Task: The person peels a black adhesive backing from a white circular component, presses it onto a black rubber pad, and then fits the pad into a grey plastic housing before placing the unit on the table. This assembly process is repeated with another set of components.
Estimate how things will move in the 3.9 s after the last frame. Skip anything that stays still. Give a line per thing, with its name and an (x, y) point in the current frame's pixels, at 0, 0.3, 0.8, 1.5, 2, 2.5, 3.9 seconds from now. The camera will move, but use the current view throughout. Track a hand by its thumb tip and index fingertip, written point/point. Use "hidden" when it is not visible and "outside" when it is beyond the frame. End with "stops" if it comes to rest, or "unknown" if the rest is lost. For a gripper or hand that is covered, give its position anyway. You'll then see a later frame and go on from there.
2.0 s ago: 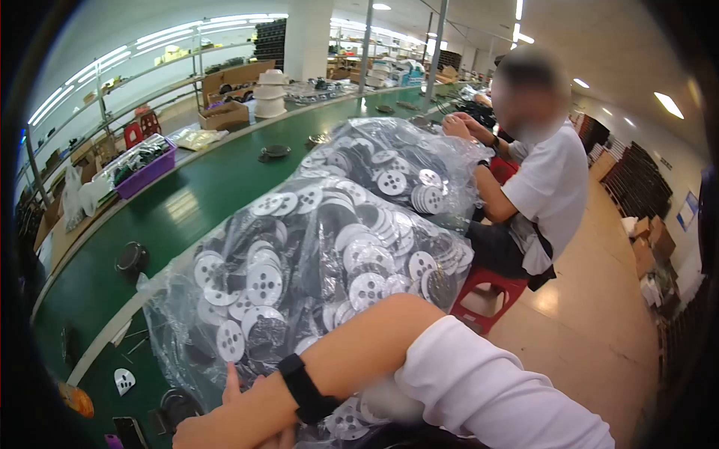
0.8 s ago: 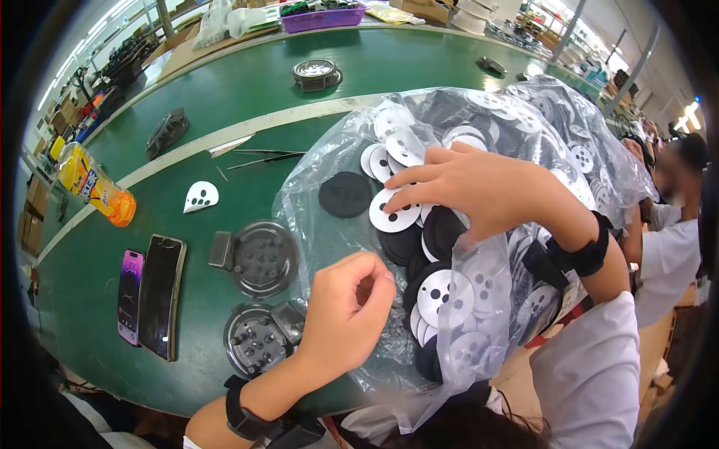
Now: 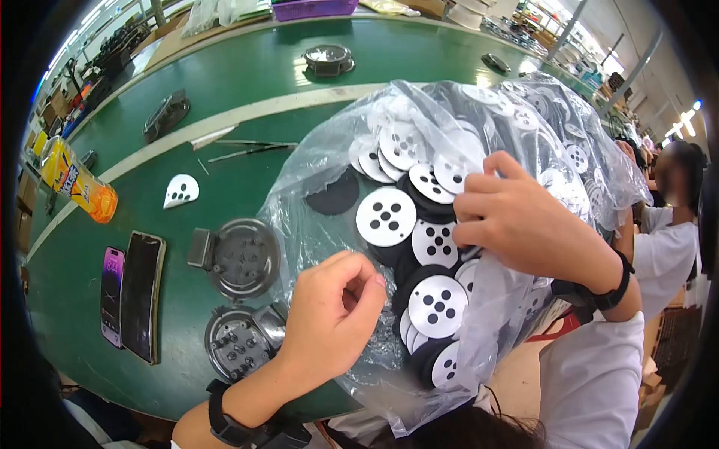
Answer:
black round rubber pad: hidden (409, 220) (352, 283) (338, 216) (350, 256) (358, 266) (361, 268)
white perforated backing paper: hidden hidden (352, 286) (338, 216) (351, 262) (360, 271) (362, 274)
clear plastic bag of round pads: (433, 230) (420, 216) stops
left hand: (379, 280)/(375, 292) (382, 262)/(398, 249) (338, 232)/(339, 247) (329, 229)/(312, 198) (350, 282)/(353, 244) (347, 291)/(348, 257) (353, 303)/(352, 262)
right hand: (488, 238)/(469, 242) (450, 246)/(417, 239) (412, 301)/(376, 245) (367, 207)/(354, 180) (386, 237)/(373, 225) (374, 250)/(376, 235) (369, 262)/(375, 243)

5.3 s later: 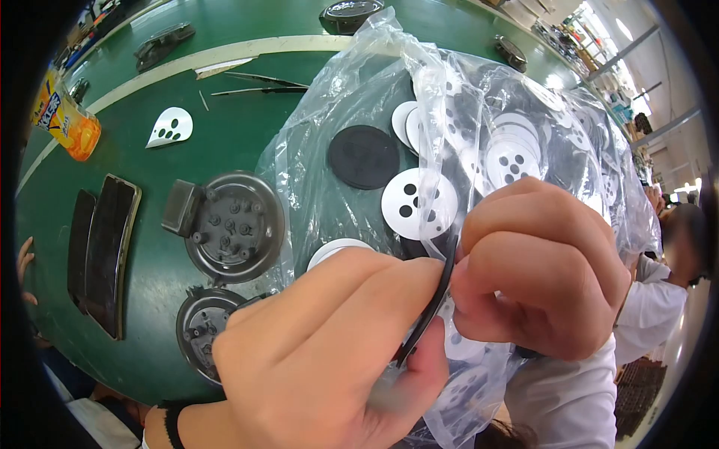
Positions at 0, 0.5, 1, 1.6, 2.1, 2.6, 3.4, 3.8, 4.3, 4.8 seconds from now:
black round rubber pad: (431, 305) (439, 306) (446, 299) (434, 325) (462, 311) (415, 239) hidden (245, 273) (417, 275) (380, 247)
white perforated backing paper: hidden hidden hidden (446, 328) (465, 314) (465, 254) (171, 129) stops
left hand: (435, 331)/(454, 298) (443, 327)/(465, 291) (435, 340)/(444, 295) (434, 362)/(442, 304) (452, 361)/(449, 293) (272, 166)/(297, 209) unknown
right hand: (429, 287)/(474, 266) (432, 307)/(488, 260) (416, 315)/(468, 271) (442, 343)/(484, 301) (492, 308)/(497, 315) (542, 263)/(549, 282) (186, 84)/(201, 66) outside/(190, 237) (508, 305)/(403, 271) (405, 332)/(420, 282)

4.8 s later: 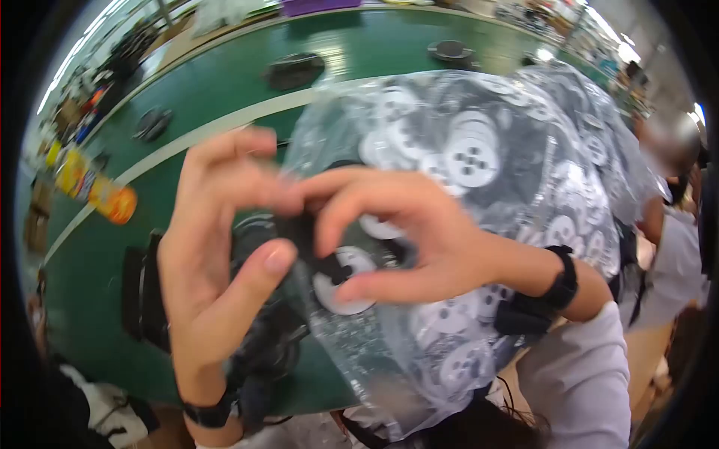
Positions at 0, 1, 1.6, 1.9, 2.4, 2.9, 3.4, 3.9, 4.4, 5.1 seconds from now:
black round rubber pad: (317, 233) (377, 188) (417, 161) (399, 188) (377, 226) (397, 268) (383, 245) (376, 230) (371, 234) (355, 256)
grey round plastic housing: (256, 241) (281, 217) (320, 215) (304, 213) (312, 198) (355, 249) (348, 253) (355, 252) (358, 252) (339, 257)
left hand: (285, 250)/(276, 196) (251, 216)/(258, 176) (302, 271)/(298, 230) (291, 290)/(285, 171) (285, 227)/(267, 168) (309, 297)/(286, 250) (315, 300)/(278, 248) (318, 287)/(281, 242) (321, 291)/(289, 243) (296, 302)/(287, 248)
right hand: (348, 285)/(341, 249) (400, 175)/(344, 148) (461, 143)/(370, 118) (447, 156)/(367, 126) (409, 249)/(409, 194) (392, 279)/(397, 236) (387, 250)/(372, 208) (358, 225)/(375, 198) (358, 242)/(375, 206) (360, 269)/(379, 238)

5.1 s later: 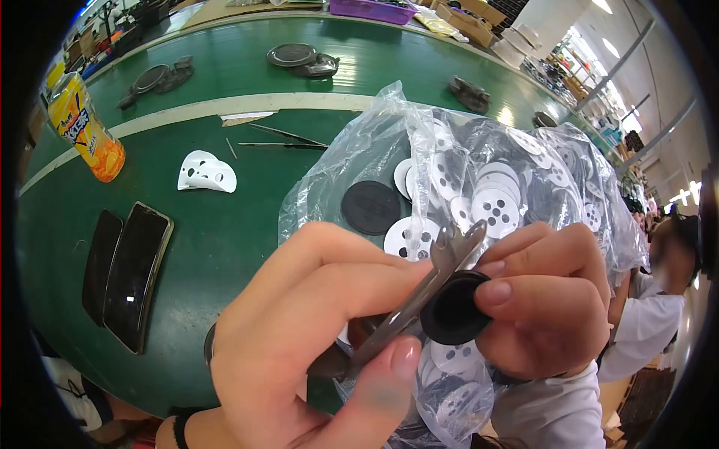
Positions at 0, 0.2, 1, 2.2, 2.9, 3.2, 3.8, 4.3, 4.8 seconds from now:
black round rubber pad: (455, 308) (455, 318) (442, 327) (428, 311) (436, 327) (430, 335) (394, 290) (393, 275) (395, 278)
grey round plastic housing: (413, 301) (420, 301) (418, 305) (399, 294) (400, 294) (392, 299) (371, 270) (374, 270) (383, 267)
left hand: (408, 360)/(380, 290) (402, 358)/(376, 284) (393, 356)/(362, 295) (280, 399)/(381, 248) (422, 353)/(388, 280) (410, 309)/(364, 315) (347, 269)/(339, 256) (348, 241)/(364, 241) (370, 266)/(366, 252)
right hand: (454, 320)/(490, 294) (450, 354)/(487, 307) (469, 343)/(493, 295) (442, 371)/(473, 306) (411, 366)/(455, 296) (401, 371)/(446, 301) (443, 310)/(489, 210) (436, 285)/(470, 213) (451, 274)/(477, 177)

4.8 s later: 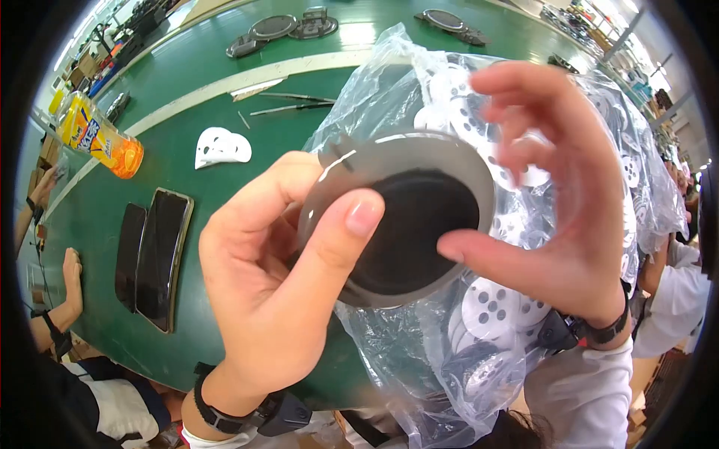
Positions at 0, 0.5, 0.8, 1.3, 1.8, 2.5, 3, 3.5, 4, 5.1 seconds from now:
black round rubber pad: (411, 231) (506, 201) (514, 240) (433, 146) (442, 8) outside stops
grey round plastic housing: (397, 219) (501, 186) (509, 222) (435, 142) (442, 9) outside stops
bunch of grey plastic housings: (279, 29) (279, 29) (279, 29) (279, 29) (279, 29) (351, 2) (373, 3) (364, 19) (235, 189) (282, 230)
grey round plastic housing: (118, 107) (118, 107) (118, 107) (118, 107) (118, 107) (118, 107) (118, 107) (118, 107) (118, 107) (188, 58)
left hand: (355, 211)/(359, 197) (434, 252)/(404, 152) (431, 268)/(413, 191) (316, 161)/(325, 118) (210, 120)/(235, 113) (187, 118)/(207, 120) (202, 127)/(218, 126) (110, 122)/(127, 116) (59, 152)/(75, 133) (99, 138)/(107, 135)
right hand: (470, 223)/(486, 102) (498, 179)/(500, 194) (501, 203)/(475, 192) (424, 91)/(397, 140) outside/(447, 18) (352, 3)/outside (374, 4)/outside (366, 25)/(374, 2) (221, 183)/(202, 100) (192, 72)/(198, 51)

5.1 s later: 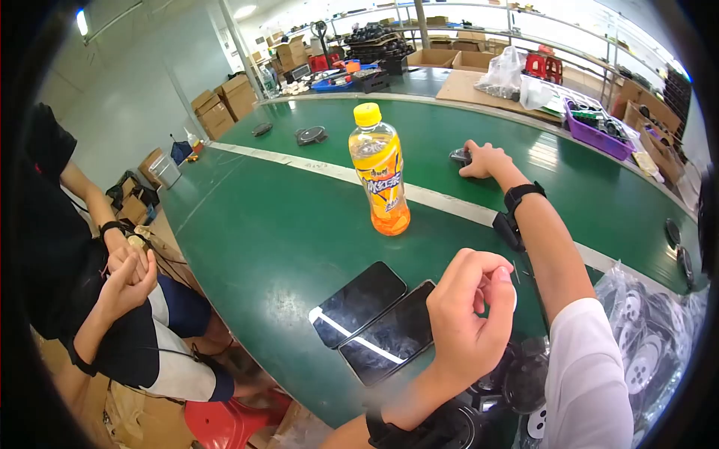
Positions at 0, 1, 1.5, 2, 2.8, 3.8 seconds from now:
grey round plastic housing: (463, 156) (462, 381) stops
round rubber pad with white backing: (538, 422) (546, 414) (544, 426) (614, 375) (562, 426) (568, 429)
left hand: (497, 269)/(503, 272) (527, 327)/(518, 307) (549, 308)/(539, 299) (609, 392)/(600, 366) (558, 435)/(578, 405) (558, 437)/(571, 417)
right hand: (463, 173)/(469, 152) (545, 436)/(555, 411) (552, 434)/(565, 415) (617, 399)/(634, 372) (603, 419)/(610, 413) (594, 425)/(602, 420)

